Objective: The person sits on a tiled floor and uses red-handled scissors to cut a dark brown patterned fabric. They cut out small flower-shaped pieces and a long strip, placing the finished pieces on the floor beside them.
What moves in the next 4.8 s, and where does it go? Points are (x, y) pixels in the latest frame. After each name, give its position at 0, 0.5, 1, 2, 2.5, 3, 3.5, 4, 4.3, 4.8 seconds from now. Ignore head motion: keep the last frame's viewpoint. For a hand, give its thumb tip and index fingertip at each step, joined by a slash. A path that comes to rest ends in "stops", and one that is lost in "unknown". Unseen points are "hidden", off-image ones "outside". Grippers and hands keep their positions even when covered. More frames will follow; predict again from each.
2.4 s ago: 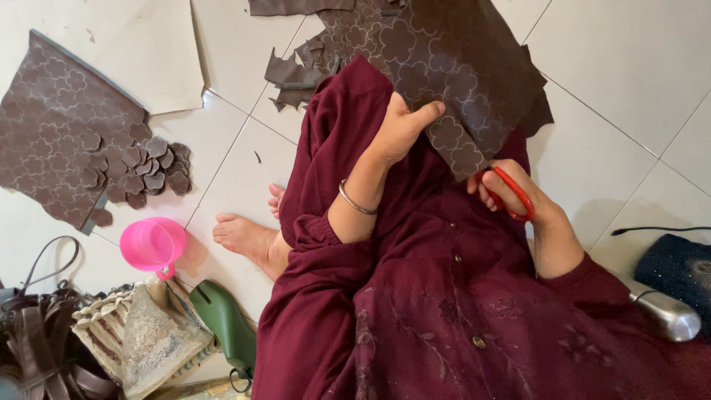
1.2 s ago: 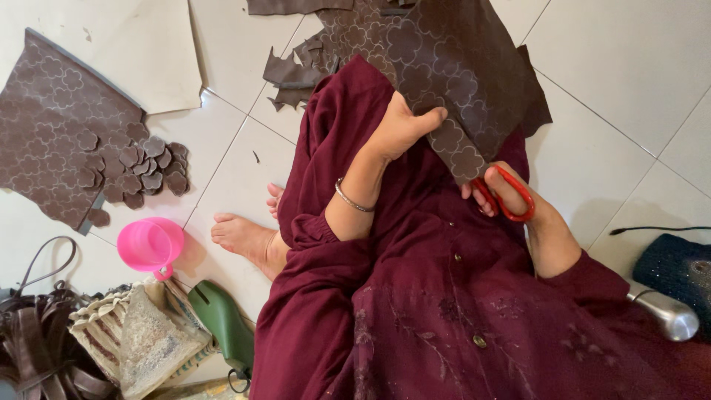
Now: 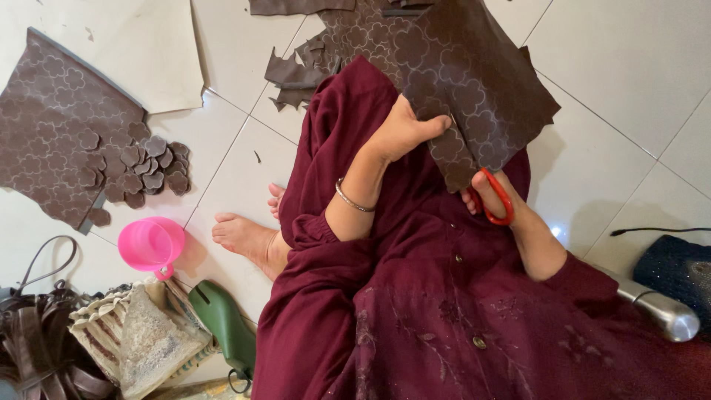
red-handled scissors: (479, 169) (479, 160) (485, 161) (477, 159) (473, 157) (472, 156) (471, 152) stops
left hand: (451, 124)/(454, 91) (445, 113)/(445, 85) (445, 116)/(445, 84) (432, 82)/(448, 82) (428, 77)/(448, 76) (428, 76)/(448, 78) (428, 79)/(448, 86) (438, 87)/(457, 99) (439, 87)/(456, 90) (444, 94)/(459, 87)
right hand: (481, 172)/(463, 192) (477, 168)/(471, 182) (480, 171)/(481, 186) (490, 162)/(482, 191) (486, 163)/(478, 186) (487, 164)/(482, 192) (478, 161)/(470, 186) (483, 160)/(467, 194) (479, 163)/(458, 193) (474, 162)/(446, 143)

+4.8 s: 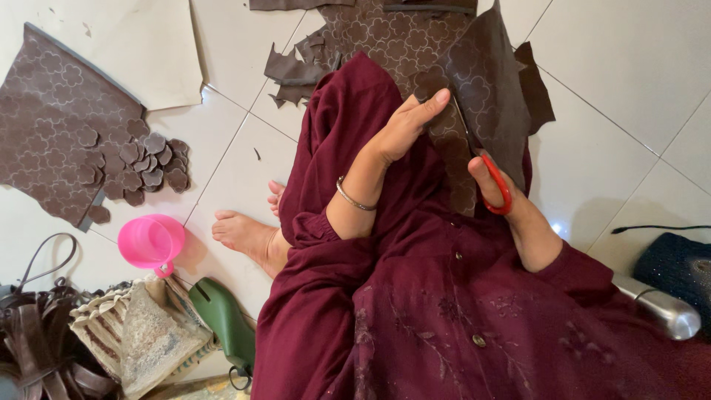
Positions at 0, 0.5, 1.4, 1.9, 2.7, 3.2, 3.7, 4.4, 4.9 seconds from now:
red-handled scissors: (473, 146) (475, 140) (473, 141) (465, 141) (485, 146) (480, 144) (476, 138) (470, 126) (468, 124)
brown patterned fabric sheet: (489, 84) (492, 91) (487, 83) (483, 73) (482, 70) (482, 70) (486, 73) (487, 70) (482, 67)
brown flower-patterned fabric strip: (452, 148) (455, 144) (452, 143) (443, 137) (433, 127) (432, 125) (435, 124) stops
left hand: (445, 91)/(460, 83) (449, 96)/(459, 91) (433, 79)/(444, 92) (436, 74)/(445, 53) (424, 62)/(438, 73) (425, 64)/(436, 63) (433, 67)/(439, 65) (437, 75)/(434, 40) (435, 76)/(431, 39)
right hand: (475, 160)/(447, 140) (480, 157)/(450, 152) (479, 155)/(470, 165) (470, 153)/(452, 174) (483, 156)/(485, 185) (478, 153)/(480, 183) (477, 146)/(473, 176) (474, 132)/(461, 159) (479, 136)/(465, 156)

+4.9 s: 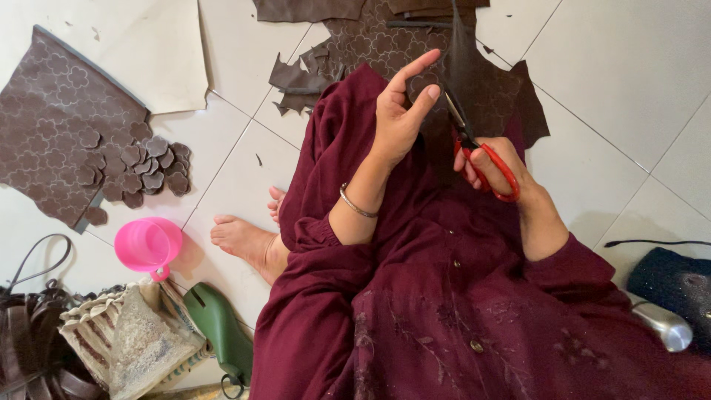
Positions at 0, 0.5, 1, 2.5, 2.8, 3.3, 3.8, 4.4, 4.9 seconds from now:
red-handled scissors: (467, 137) (464, 137) (466, 136) (471, 137) (471, 138) (475, 142) (493, 171) (506, 205) (526, 195)
brown patterned fabric sheet: (481, 82) (478, 78) (475, 77) (467, 83) (470, 87) (462, 75) (462, 74) (489, 77) (485, 100)
brown flower-patterned fabric strip: (437, 131) (435, 133) (436, 134) (434, 132) (434, 132) (433, 133) (446, 128) (465, 157) (458, 144)
left hand: (436, 90)/(432, 54) (435, 89)/(430, 52) (435, 91)/(428, 52) (436, 92)/(418, 39) (435, 93)/(419, 41) (437, 101)/(424, 42) (469, 136)/(460, 68) (487, 169)/(491, 84) (480, 153)/(467, 70)
right hand: (477, 148)/(463, 168) (472, 150)/(462, 169) (474, 151)/(467, 168) (483, 145)/(475, 172) (478, 148)/(476, 176) (493, 151)/(478, 181) (486, 201)/(484, 194) (536, 238)/(499, 238) (554, 232)/(503, 215)

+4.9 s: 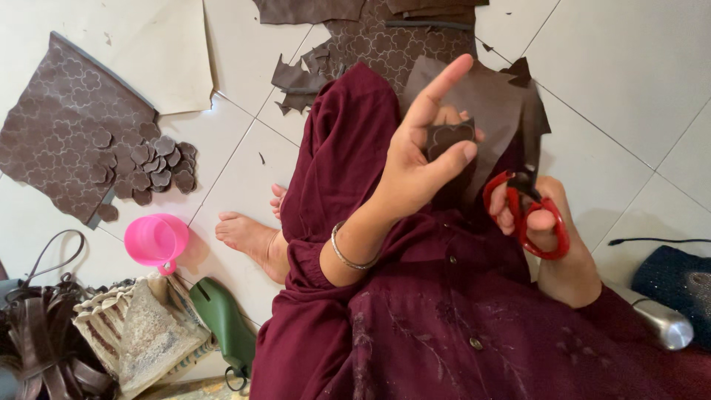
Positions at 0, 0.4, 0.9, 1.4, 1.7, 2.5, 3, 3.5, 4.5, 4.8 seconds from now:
red-handled scissors: (522, 191) (521, 166) (496, 180) (495, 182) (496, 185) (536, 135) (555, 142) (491, 167) (489, 182) (489, 180)
brown flower-patterned fabric strip: (451, 140) (463, 134) (459, 146) (457, 145) (458, 145) (469, 164) (471, 136) (399, 130) (386, 127) (371, 114)
left hand: (472, 148)/(459, 68) (473, 141)/(470, 145) (476, 152)/(468, 161) (474, 150)/(473, 158) (473, 154)/(470, 158) (487, 165)/(459, 141) (491, 165)/(495, 147) (461, 141)/(448, 97) (466, 154)/(442, 92) (462, 157)/(434, 86)
right hand: (548, 227)/(501, 212) (516, 205)/(490, 167) (520, 231)/(469, 193) (521, 228)/(468, 199) (519, 227)/(473, 205) (504, 161)/(499, 158) (506, 163)/(490, 168) (492, 216)/(464, 161) (522, 229)/(480, 209) (519, 230)/(494, 214)

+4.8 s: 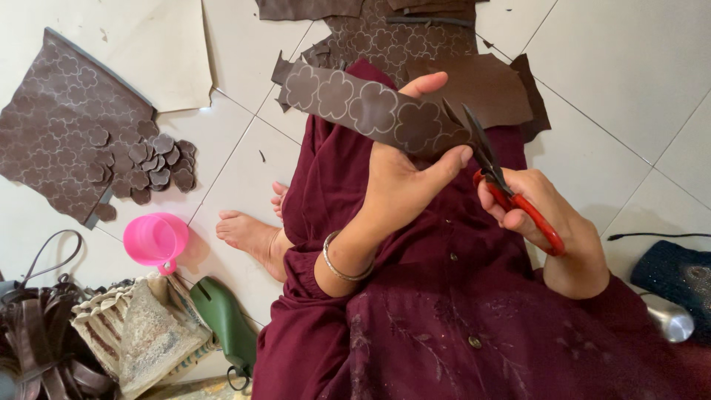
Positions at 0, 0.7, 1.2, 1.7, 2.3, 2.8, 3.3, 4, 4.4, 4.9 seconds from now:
red-handled scissors: (492, 176) (507, 154) (565, 133) (545, 129) (472, 174) (473, 170) (478, 170) stops
brown flower-patterned fabric strip: (375, 110) (383, 121) (413, 137) (397, 143) (403, 148) (407, 145) (409, 144) (406, 147) (407, 149) (406, 155)
left hand: (467, 153)/(439, 81) (472, 143)/(447, 98) (470, 147)/(487, 136) (451, 129)/(452, 110) (452, 129)/(443, 105) (452, 133)/(442, 105) (454, 134)/(445, 103) (455, 134)/(449, 112) (457, 137)/(451, 115) (461, 140)/(457, 115)
right hand: (524, 225)/(496, 210) (500, 191)/(480, 182) (517, 155)/(514, 148) (522, 168)/(504, 134) (478, 222)/(443, 171) (485, 215)/(446, 174) (491, 208)/(447, 173) (506, 216)/(452, 191) (510, 216)/(467, 199) (511, 214)/(458, 178)

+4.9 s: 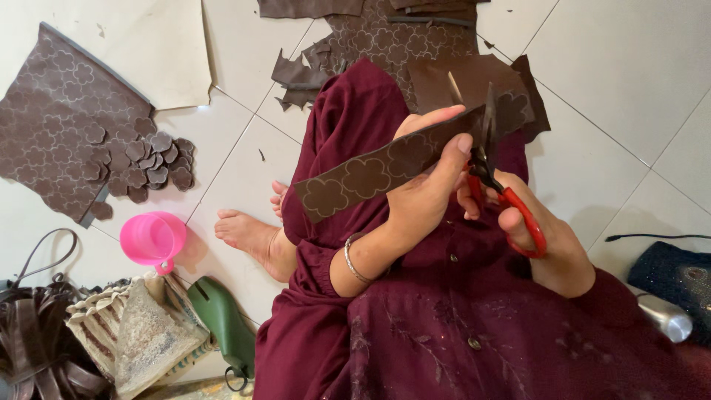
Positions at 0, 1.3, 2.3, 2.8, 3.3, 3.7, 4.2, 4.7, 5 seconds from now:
red-handled scissors: (483, 172) (484, 173) (484, 172) (524, 137) (563, 133) (479, 174) stops
brown flower-patterned fabric strip: (409, 156) (406, 162) (393, 166) (416, 155) (435, 136) (424, 140) (425, 152) (423, 151) (418, 154)
left hand: (464, 140)/(460, 115) (462, 142)/(452, 124) (462, 140)/(451, 116) (482, 154)/(484, 128) (465, 136)/(469, 112) (454, 132)/(455, 107) (461, 141)/(460, 118) stops
right hand: (515, 216)/(460, 179) (509, 213)/(471, 204) (505, 205)/(473, 207) (507, 169)/(489, 163) (542, 170)/(518, 136) (485, 227)/(448, 175) (502, 224)/(452, 172) (504, 224)/(458, 194) (504, 221)/(462, 195)

